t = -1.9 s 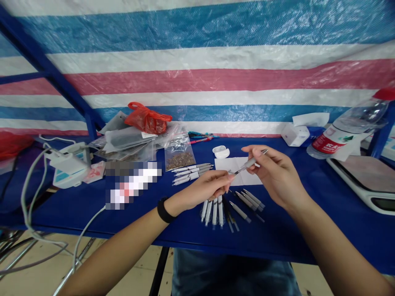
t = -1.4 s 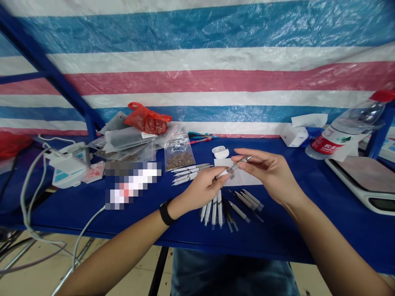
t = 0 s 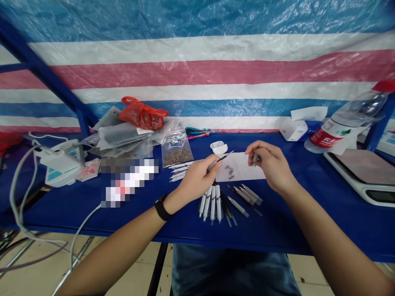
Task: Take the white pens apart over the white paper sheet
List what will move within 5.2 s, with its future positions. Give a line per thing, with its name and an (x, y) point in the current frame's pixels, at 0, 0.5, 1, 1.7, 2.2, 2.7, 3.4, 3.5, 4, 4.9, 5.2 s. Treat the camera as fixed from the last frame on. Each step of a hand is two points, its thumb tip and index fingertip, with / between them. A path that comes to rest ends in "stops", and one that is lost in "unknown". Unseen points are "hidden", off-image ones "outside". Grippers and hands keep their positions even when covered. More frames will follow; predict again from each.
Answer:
white pen barrel with refill: (212, 166) (211, 165) (212, 170) (224, 174) (225, 174) (216, 175) (213, 179) (213, 179) (216, 178) stops
grey pen grip section: (255, 159) hidden hidden (244, 153) (246, 159) (247, 164) (245, 167) (243, 168) (256, 151) (248, 155) (246, 156)
left hand: (222, 164)/(220, 170) (220, 163)/(219, 168) (226, 166)/(223, 174) (235, 171)/(217, 193) (233, 169)/(216, 192) (224, 160)/(214, 189) (226, 162)/(204, 190) (226, 162)/(204, 190) (232, 164)/(207, 185) (234, 166)/(206, 185) (235, 166)/(206, 185)
right hand: (251, 150)/(246, 155) (236, 177)/(232, 179) (236, 179)/(234, 178) (243, 154)/(241, 161) (238, 157)/(238, 162) (235, 153)/(244, 169) (235, 150)/(240, 166) (235, 149)/(237, 167) (261, 142)/(253, 149) (248, 149)/(241, 154) (247, 150)/(241, 155)

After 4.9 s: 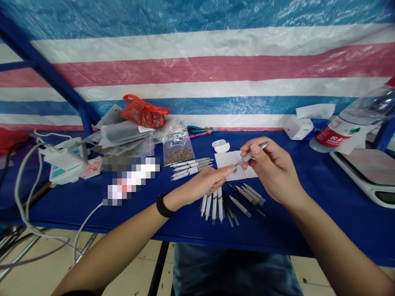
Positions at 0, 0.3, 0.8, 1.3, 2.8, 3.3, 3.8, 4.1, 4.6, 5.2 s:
white pen barrel with refill: (218, 179) (219, 180) (219, 181) (219, 181) (223, 169) (220, 165) (220, 165) (219, 165) (222, 168) (198, 166)
grey pen grip section: (252, 154) (249, 155) (249, 154) (248, 156) (238, 163) (233, 160) (234, 163) (231, 162) (234, 166) (208, 163)
left hand: (237, 165)/(208, 184) (237, 165)/(208, 184) (237, 166)/(208, 184) (236, 166)/(208, 184) (229, 171)/(230, 174) (226, 167)/(227, 166) (228, 168)/(220, 174) (227, 168)/(220, 175) (229, 170)/(221, 178) (198, 165)/(199, 164)
right hand: (252, 147)/(244, 153) (250, 149)/(244, 154) (249, 148)/(242, 156) (247, 148)/(242, 156) (231, 157)/(244, 173) (235, 155)/(241, 165) (236, 152)/(246, 171) (231, 158)/(238, 170) (232, 154)/(248, 174) (250, 170)/(254, 173)

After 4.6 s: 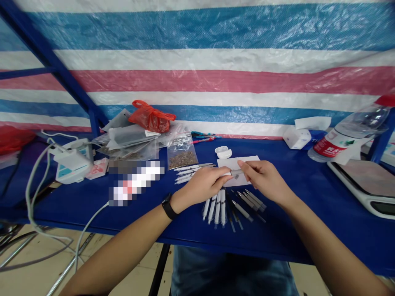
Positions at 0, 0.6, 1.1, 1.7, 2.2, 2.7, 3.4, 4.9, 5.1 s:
white pen barrel with refill: (225, 173) (201, 171) (196, 167) (184, 168) stops
grey pen grip section: (237, 172) (211, 168) (207, 165) (203, 165) stops
white pen barrel: (206, 209) (206, 209) (206, 209) (204, 186) (214, 169) (218, 168) (224, 169) (219, 164) (220, 164)
grey pen grip section: (256, 199) (256, 199) (252, 188) (252, 174) (265, 160) (284, 140) hidden hidden hidden
black pen refill: hidden hidden hidden hidden hidden (257, 155) hidden (231, 158) (230, 158)
left hand: (232, 176)/(224, 183) (202, 170)/(203, 169) (197, 175)/(198, 174) (199, 193)/(199, 195) (217, 168)/(216, 172) (218, 170)/(221, 170) (222, 171)/(224, 170) (218, 166)/(220, 165) (219, 167)/(220, 166)
right hand: (236, 161)/(250, 180) (252, 177)/(255, 180) (257, 194)/(259, 194) (243, 179)/(245, 179) (232, 190)/(234, 193) (268, 143)/(275, 148) unknown

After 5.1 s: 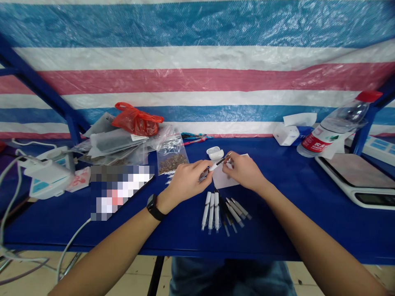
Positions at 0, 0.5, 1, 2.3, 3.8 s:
white pen barrel: (210, 169) (220, 179) (223, 180) (222, 177) (215, 171)
grey pen grip section: hidden (252, 150) (250, 152) (248, 163) (229, 166)
black pen refill: (221, 160) (233, 169) (234, 166) (231, 165) hidden
left hand: (210, 170)/(211, 169) (220, 182)/(221, 182) (224, 184)/(224, 182) (223, 182)/(222, 180) (214, 173)/(215, 172)
right hand: (224, 165)/(225, 164) (241, 148)/(247, 156) (239, 151)/(241, 156) (243, 148)/(247, 162) (230, 152)/(232, 177)

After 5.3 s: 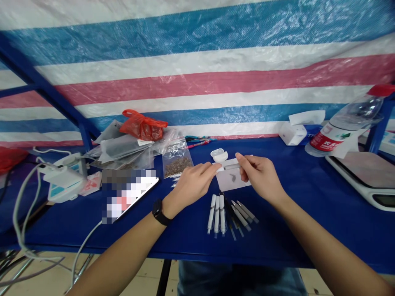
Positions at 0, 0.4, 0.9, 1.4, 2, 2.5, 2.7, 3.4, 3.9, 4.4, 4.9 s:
white pen barrel: (218, 169) (219, 171) (218, 172) (219, 173) (192, 164) (192, 173) (191, 174) (181, 175) stops
grey pen grip section: (231, 166) (231, 168) (230, 170) (228, 172) (204, 161) (203, 169) stops
white pen barrel: (212, 213) (212, 213) (212, 213) (212, 213) (212, 213) (212, 213) (212, 213) (212, 213) (212, 207) (210, 194) (211, 193)
left hand: (213, 172)/(218, 167) (215, 174)/(218, 171) (219, 175)/(216, 174) (216, 175)/(218, 174) (192, 166)/(192, 167) (188, 176)/(187, 178) (186, 180)/(189, 179) (208, 195)/(199, 201) (214, 203)/(206, 207) (210, 196)/(204, 198) (211, 197)/(205, 197)
right hand: (235, 154)/(243, 176) (234, 157)/(244, 179) (231, 157)/(241, 180) (230, 157)/(249, 179) (236, 170)/(234, 172) (234, 172)/(231, 174) (235, 168)/(233, 170) (240, 161)/(237, 159) (228, 177)/(226, 178) (238, 189)/(231, 199) (230, 193)/(234, 197)

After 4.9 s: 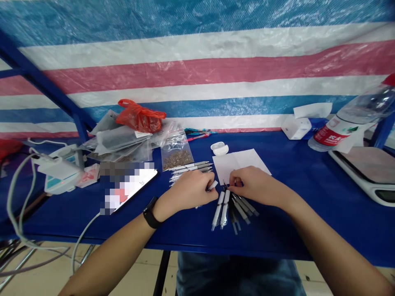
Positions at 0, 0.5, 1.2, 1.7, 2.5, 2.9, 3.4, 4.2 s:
white pen barrel: (211, 187) (212, 188) (212, 187) (213, 188) (219, 177) (215, 169) (215, 171) (227, 183)
black pen refill: (230, 206) (230, 206) (230, 204) (230, 205) (237, 163) (228, 157) (228, 160) (238, 170)
left hand: (211, 190)/(204, 191) (211, 193)/(205, 193) (211, 192)/(205, 193) (212, 193)/(206, 193) (219, 179)/(220, 181) (214, 170)/(214, 171) (215, 172)/(215, 174) (230, 187)/(227, 187)
right hand: (230, 186)/(234, 191) (223, 186)/(229, 190) (222, 186)/(226, 189) (222, 187)/(226, 189) (244, 152)/(251, 156) (244, 184)/(240, 186) (245, 188)/(241, 193) (243, 153)/(248, 160)

